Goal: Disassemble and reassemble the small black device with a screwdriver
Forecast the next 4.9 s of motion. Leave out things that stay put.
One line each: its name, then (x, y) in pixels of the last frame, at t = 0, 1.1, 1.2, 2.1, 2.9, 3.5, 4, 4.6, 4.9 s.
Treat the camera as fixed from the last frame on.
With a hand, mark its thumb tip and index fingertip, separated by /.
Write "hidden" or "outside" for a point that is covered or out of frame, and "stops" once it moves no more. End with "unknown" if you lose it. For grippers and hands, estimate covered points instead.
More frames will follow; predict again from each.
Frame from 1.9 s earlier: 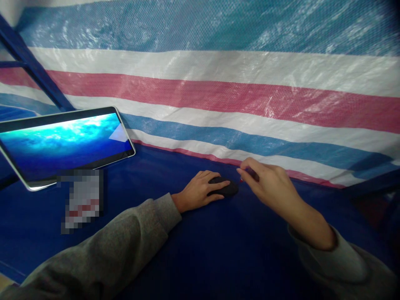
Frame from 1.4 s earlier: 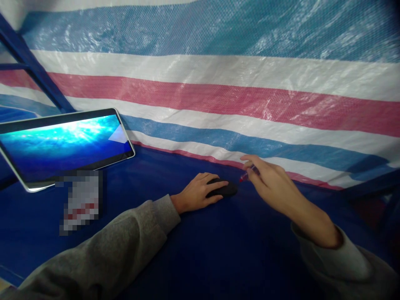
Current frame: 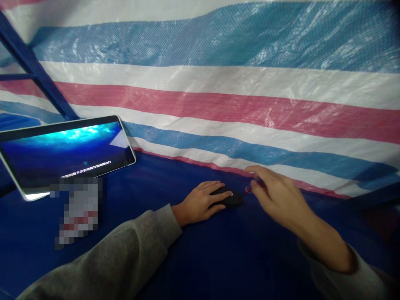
right hand: (251, 179)/(244, 172) (248, 179)/(242, 176) (245, 177)/(242, 177) (242, 176)/(242, 174) (243, 179)/(242, 174) (245, 179)/(242, 175) (246, 178)/(243, 176) stops

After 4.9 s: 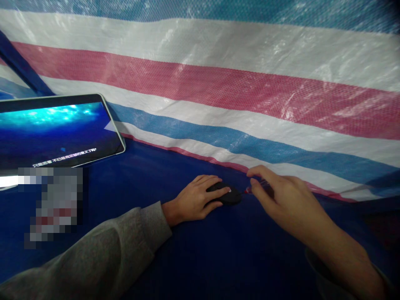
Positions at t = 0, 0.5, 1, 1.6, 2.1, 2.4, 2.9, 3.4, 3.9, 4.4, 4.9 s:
small screwdriver with clear and red handle: (249, 189) (250, 190) (250, 190) (249, 190) (248, 190) (248, 191) (249, 189) (250, 189) (249, 190) (251, 185) (259, 187)

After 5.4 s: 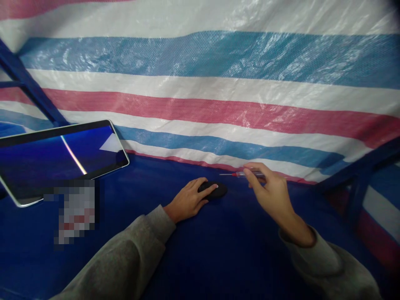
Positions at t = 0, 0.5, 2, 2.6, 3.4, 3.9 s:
small screwdriver with clear and red handle: (239, 174) (240, 190) (234, 191) (233, 196) hidden hidden
left hand: (208, 200)/(218, 186) (211, 201)/(216, 188) (211, 200)/(215, 186) (203, 182)/(208, 180) (203, 186)/(207, 181) (204, 187)/(205, 184)
right hand: (248, 171)/(245, 167) (245, 194)/(243, 188) (238, 196)/(236, 191) (233, 201)/(232, 197) (217, 189)/(215, 179) (217, 190)/(214, 179)

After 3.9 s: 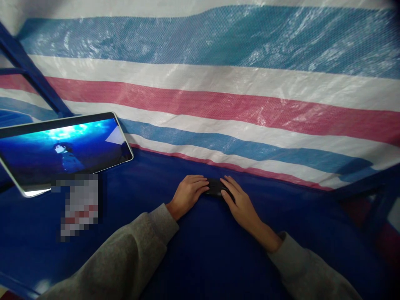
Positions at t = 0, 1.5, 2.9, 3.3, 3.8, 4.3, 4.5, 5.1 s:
left hand: (209, 188)/(211, 184) (214, 200)/(218, 181) (212, 192)/(219, 181) (213, 193)/(220, 182) stops
right hand: (223, 191)/(220, 179) (223, 191)/(220, 179) (242, 162)/(240, 164) (238, 165)/(236, 165) (242, 164)/(240, 166) (240, 165)/(238, 165) (239, 166)/(236, 166) (229, 162)/(223, 161)

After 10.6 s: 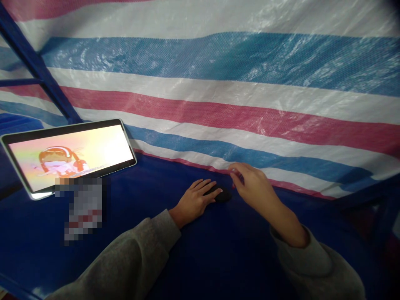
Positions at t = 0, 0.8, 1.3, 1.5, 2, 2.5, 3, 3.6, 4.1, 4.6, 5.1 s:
small screwdriver with clear and red handle: (234, 184) (236, 183) (234, 185) (234, 182) (238, 180) (237, 212) (232, 220) (232, 220) (232, 220) (232, 220) hidden
left hand: (214, 200)/(223, 190) (215, 200)/(223, 190) (215, 200)/(222, 190) (214, 199)/(222, 190) (215, 201)/(223, 191) (212, 197)/(215, 184) (208, 188)/(213, 184) (206, 195)/(210, 193) (205, 195)/(209, 195) (206, 194)/(210, 192) (213, 208)/(212, 188)
right hand: (236, 175)/(228, 172) (238, 174)/(229, 168) (233, 174)/(228, 170) (235, 175)/(228, 168) (240, 169)/(234, 164) (235, 192)/(233, 185) (228, 194)/(227, 187) (222, 200)/(219, 189) (222, 200)/(219, 189) (222, 200)/(219, 189) (218, 206)/(218, 188)

